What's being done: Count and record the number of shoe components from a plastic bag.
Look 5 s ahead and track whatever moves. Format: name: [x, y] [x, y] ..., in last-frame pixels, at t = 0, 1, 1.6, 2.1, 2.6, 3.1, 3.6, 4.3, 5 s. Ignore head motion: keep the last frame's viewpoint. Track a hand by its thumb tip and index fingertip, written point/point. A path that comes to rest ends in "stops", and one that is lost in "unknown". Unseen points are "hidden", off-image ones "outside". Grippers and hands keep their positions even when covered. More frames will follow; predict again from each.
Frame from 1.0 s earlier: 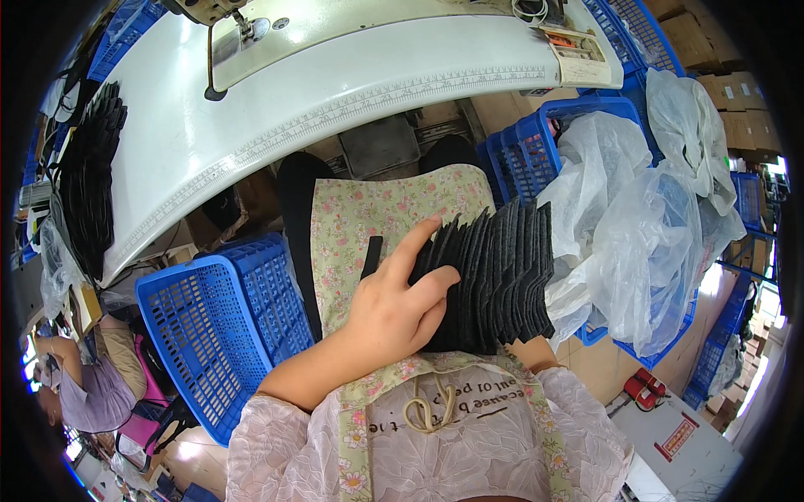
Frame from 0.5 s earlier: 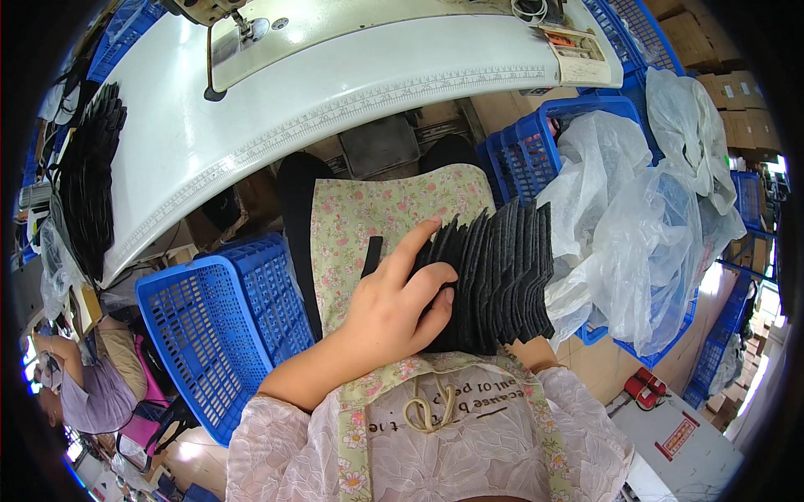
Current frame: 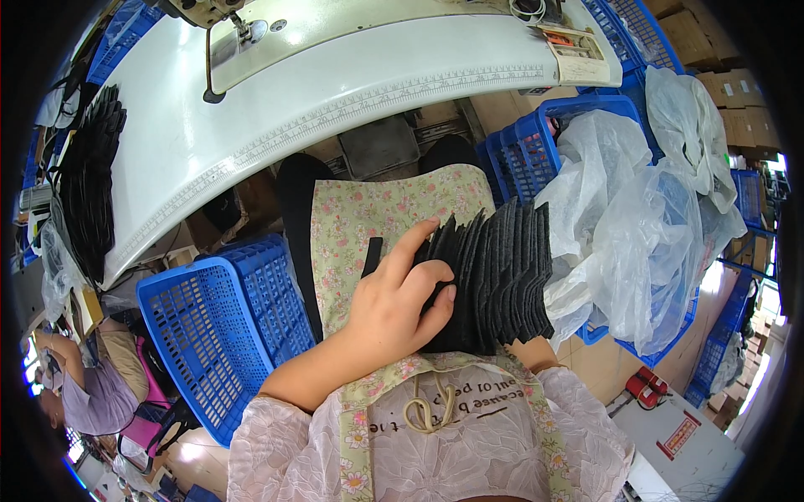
stack of black fabric shoe pieces: [452, 282] [450, 282] [447, 278] [448, 279] [448, 280] [448, 280] [448, 275] [444, 270] [436, 250]
stack of black fabric shoe pieces: [518, 274] [517, 270] [513, 271] [512, 273] [511, 273] [513, 273] [514, 271] [507, 271] [498, 264]
left hand: [447, 289]/[442, 272] [452, 290]/[462, 257] [441, 278]/[447, 258] [444, 283]/[459, 262] [451, 285]/[458, 272] [460, 302]/[465, 277] [455, 299]/[472, 279] [461, 289]/[452, 277] [439, 263]/[428, 180]
right hand: [498, 353]/[503, 346] [510, 350]/[508, 346] [506, 349]/[506, 345] [505, 350]/[507, 346] [504, 350]/[505, 344] [502, 351]/[504, 343] [505, 352]/[507, 343] [501, 360]/[501, 334] [527, 267]/[475, 200]

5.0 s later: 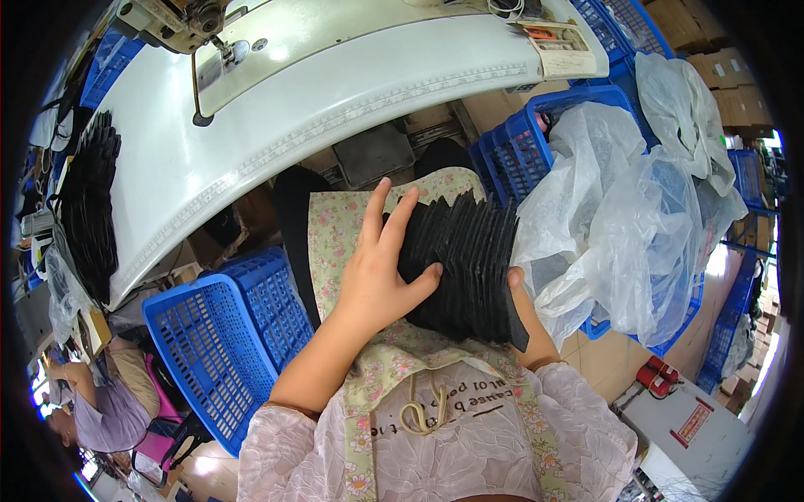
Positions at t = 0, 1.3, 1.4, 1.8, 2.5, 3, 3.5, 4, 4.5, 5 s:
stack of black fabric shoe pieces: [427, 257] [366, 253] [365, 252] [366, 247] [385, 225] [370, 197] [360, 203] [338, 209] [347, 189] [357, 13]
stack of black fabric shoe pieces: [485, 270] [628, 207] [671, 206] [600, 177] [590, 151] [591, 150] [603, 148] stops
left hand: [432, 269]/[414, 189] [339, 241]/[291, 181] [340, 240]/[293, 181] [340, 237]/[295, 176] [359, 213]/[301, 161] [339, 183]/[263, 154] [329, 197]/[251, 165] [310, 215]/[241, 174] [315, 191]/[259, 145] [307, 210]/[281, 172]
right hand: [520, 269]/[465, 204] [640, 219]/[658, 180] [681, 218]/[686, 181] [607, 169]/[615, 161] [590, 143]/[603, 132] [595, 149]/[610, 134] [468, 236]/[450, 151] [398, 246]/[397, 183] [404, 229]/[406, 174] [388, 19]/[404, 16]

